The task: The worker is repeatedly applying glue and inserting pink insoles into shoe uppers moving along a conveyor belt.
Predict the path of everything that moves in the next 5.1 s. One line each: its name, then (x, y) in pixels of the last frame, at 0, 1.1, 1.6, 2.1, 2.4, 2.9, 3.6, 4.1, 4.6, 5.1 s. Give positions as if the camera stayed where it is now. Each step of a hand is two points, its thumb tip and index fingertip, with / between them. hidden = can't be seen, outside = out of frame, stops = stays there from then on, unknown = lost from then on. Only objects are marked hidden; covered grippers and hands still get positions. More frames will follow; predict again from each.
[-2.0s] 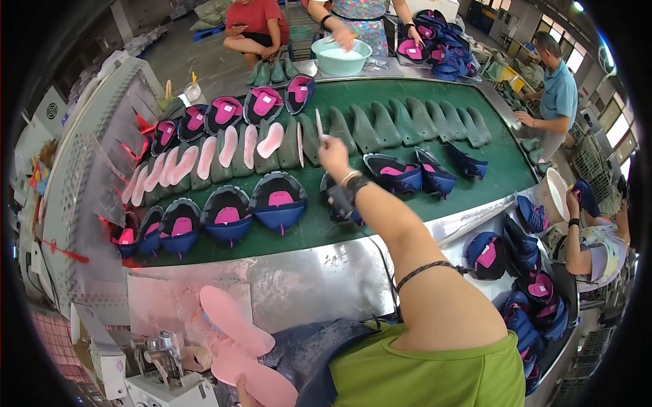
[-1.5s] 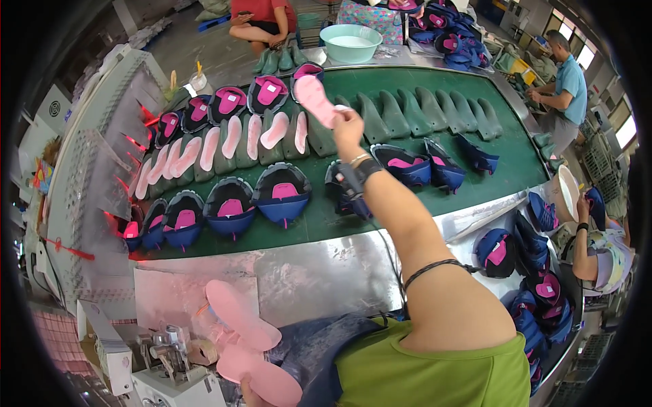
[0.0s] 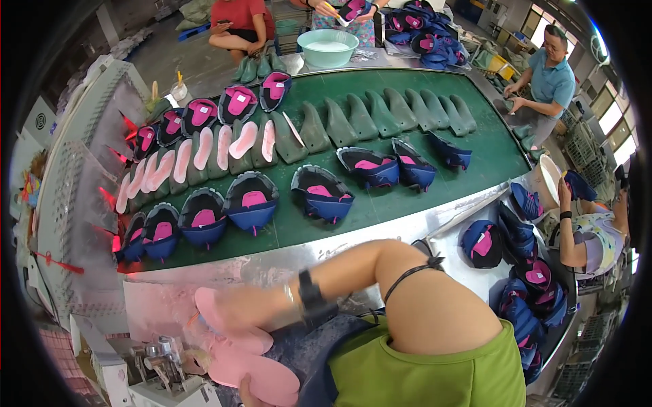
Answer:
pink insole: (255, 372) (158, 337) (138, 317) (281, 119) (288, 125) (251, 144) stops
pink insole: hidden (254, 402) outside (241, 395) (247, 388) (207, 373) (158, 336) (136, 306) (278, 127) (273, 132)
pink insole: hidden hidden hidden hidden hidden outside outside outside (233, 397) (229, 396)
left hand: (259, 385)/(251, 373) (256, 403)/(251, 398) outside/(244, 402) (235, 395)/(237, 385) (235, 389)/(246, 378) (231, 392)/(237, 380) (235, 400)/(242, 383) (238, 401)/(241, 390) (232, 391)/(243, 382) (234, 390)/(237, 379)
right hand: (239, 320)/(236, 312) (166, 325)/(161, 314) (150, 328)/(153, 326) (291, 141)/(296, 133) (292, 148)/(292, 138) (218, 359)/(218, 355) (171, 319)/(163, 309) (151, 322)/(156, 319) (283, 153)/(287, 144) (208, 270)/(206, 265)

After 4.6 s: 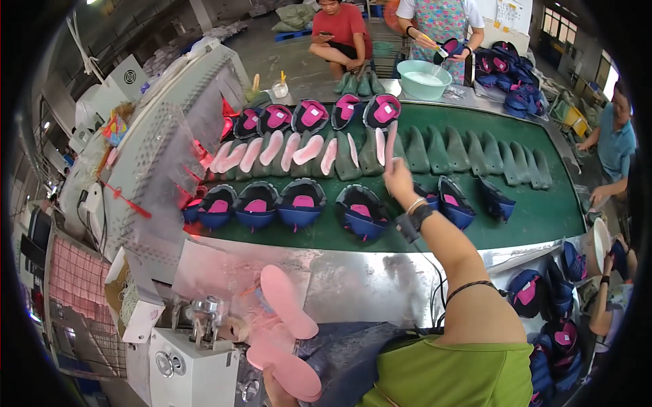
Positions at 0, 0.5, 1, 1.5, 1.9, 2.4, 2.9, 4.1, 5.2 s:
pink insole: (285, 368) (287, 365) (264, 330) (204, 294) (219, 296) (278, 187) (405, 146) (378, 154) (378, 154)
pink insole: hidden hidden (276, 375) (282, 387) (285, 386) (285, 378) (287, 365) (201, 285) (403, 138)
pink insole: hidden hidden hidden hidden hidden hidden hidden (283, 384) (287, 369)
left hand: (270, 367)/(284, 362) (275, 365)/(282, 357) (256, 366)/(276, 354) (264, 379)/(282, 367) (268, 379)/(280, 370) (276, 374)/(276, 366) (269, 360)/(279, 353) (266, 375)/(287, 364) (278, 368)/(292, 363)
right hand: (389, 169)/(393, 163) (302, 250)/(300, 246) (270, 321)/(264, 311) (244, 292)/(238, 280) (225, 291)/(234, 286) (287, 211)/(289, 212) (408, 163)/(408, 156) (243, 288)/(243, 281) (406, 160)/(409, 151)

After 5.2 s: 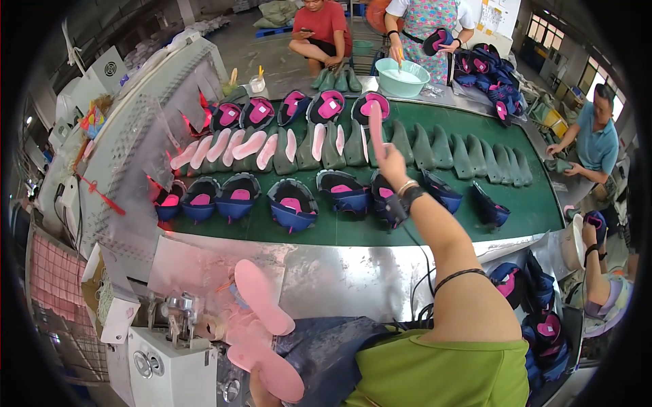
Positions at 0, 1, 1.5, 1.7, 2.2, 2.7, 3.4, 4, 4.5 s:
pink insole: (377, 132) (366, 144) stops
pink insole: (267, 367) (257, 339) (219, 313) (197, 309) (201, 311) (197, 221) (372, 145) stops
pink insole: hidden hidden (267, 378) (268, 379) (269, 381) (267, 380) (274, 364) (243, 316) (183, 279)
left hand: (258, 367)/(271, 362) (247, 353)/(255, 344) (245, 370)/(265, 358) (247, 372)/(266, 359) (247, 372)/(267, 361) (247, 375)/(263, 364) (258, 358)/(269, 357) (245, 369)/(264, 357) (253, 374)/(274, 359)
right hand: (380, 154)/(383, 146) (256, 349)/(259, 339) (226, 305)/(220, 292) (207, 297)/(202, 283) (209, 289)/(213, 280) (216, 234)/(219, 236) (378, 159)/(378, 150) (239, 307)/(238, 303) (221, 291)/(219, 278)

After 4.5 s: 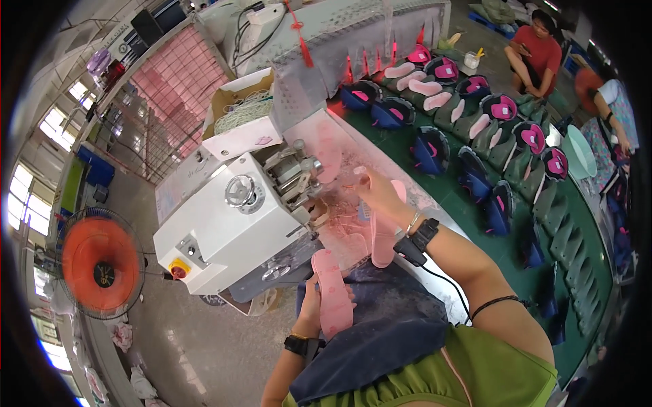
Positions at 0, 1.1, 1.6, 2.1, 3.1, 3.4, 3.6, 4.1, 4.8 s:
pink insole: (329, 153) (547, 191) (540, 181) stops
pink insole: (332, 293) (330, 285) (346, 281) (353, 217) (327, 143) (437, 124) (532, 185) (541, 198) (541, 198)
pink insole: hidden hidden hidden (332, 287) (315, 287) (328, 273) (336, 268) (353, 252) (378, 226)
left hand: (318, 273)/(346, 274) (324, 269)/(337, 271) (339, 272)/(347, 269) (317, 262)/(340, 269) (295, 267)/(317, 272) (309, 249)/(328, 256) (321, 241)/(337, 248) (358, 230)/(366, 240) (316, 259)/(342, 262)
right hand: (354, 187)/(360, 177) (536, 203)/(540, 201) (429, 215)/(427, 211) (355, 212)/(352, 202) (316, 168)/(318, 169) (421, 149)/(424, 148) (522, 198)/(527, 199) (506, 195)/(506, 195) (374, 210)/(375, 208)

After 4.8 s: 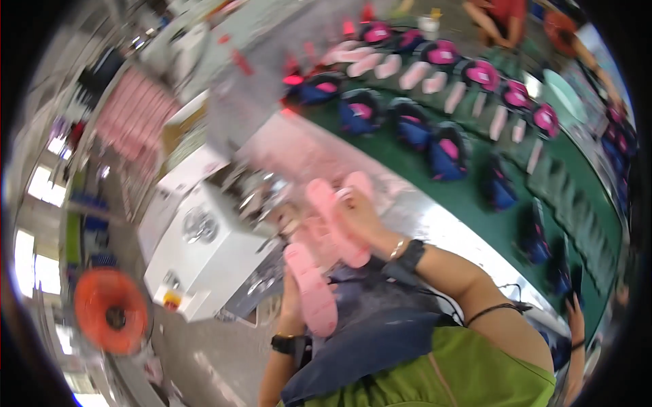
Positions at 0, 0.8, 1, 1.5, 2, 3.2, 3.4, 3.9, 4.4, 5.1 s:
pink insole: (337, 222) (308, 193) (282, 176) (403, 121) (537, 159) (519, 144) stops
pink insole: (311, 289) (312, 296) (297, 297) (298, 282) (302, 280) (286, 152) (280, 190) (329, 116) (547, 171) (523, 156)
pink insole: hidden hidden hidden hidden hidden (299, 286) (293, 278) (287, 275) (311, 276) (313, 243)
left hand: (283, 266)/(315, 264) (281, 274)/(317, 275) (273, 275)/(305, 276) (298, 269)/(299, 257) (304, 269)/(306, 259) (289, 272)/(310, 269) (293, 264)/(309, 263) (290, 264)/(303, 264) (308, 264)/(319, 263) (307, 238)/(325, 234)
right hand: (335, 204)/(337, 202) (310, 181)/(305, 172) (293, 185)/(292, 180) (410, 141)/(411, 142) (533, 169)/(536, 164) (316, 177)/(305, 170) (290, 176)/(296, 169) (320, 143)/(321, 142) (546, 188)/(549, 187) (322, 246)/(322, 239)

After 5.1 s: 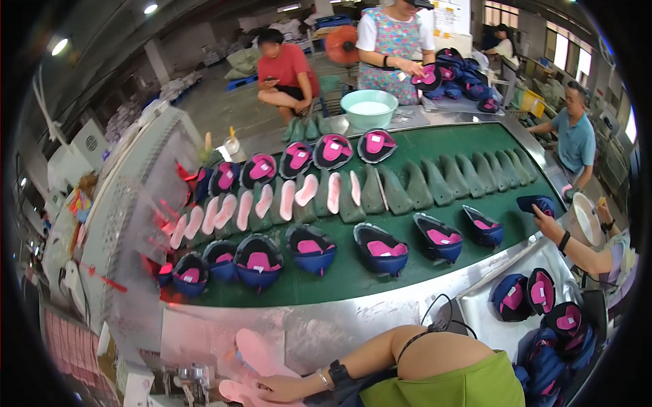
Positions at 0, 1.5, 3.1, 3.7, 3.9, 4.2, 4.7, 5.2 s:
pink insole: (252, 395) (178, 356) hidden hidden hidden (345, 208) stops
stack of pink insoles: (261, 358) (261, 358) (261, 358) (261, 358) (261, 358) (261, 358) (263, 373) (256, 387)
left hand: (244, 395)/(257, 382) outside (261, 406)/(261, 405) outside outside (268, 385)/(258, 383) (276, 375)/(253, 365) (227, 405)/(239, 386)
right hand: (257, 393)/(256, 388) (205, 365)/(210, 362) (219, 276)/(219, 276) (251, 302)/(247, 297) (268, 319)/(265, 313) (273, 349)/(267, 338) (266, 366)/(240, 367) (265, 389)/(253, 381)

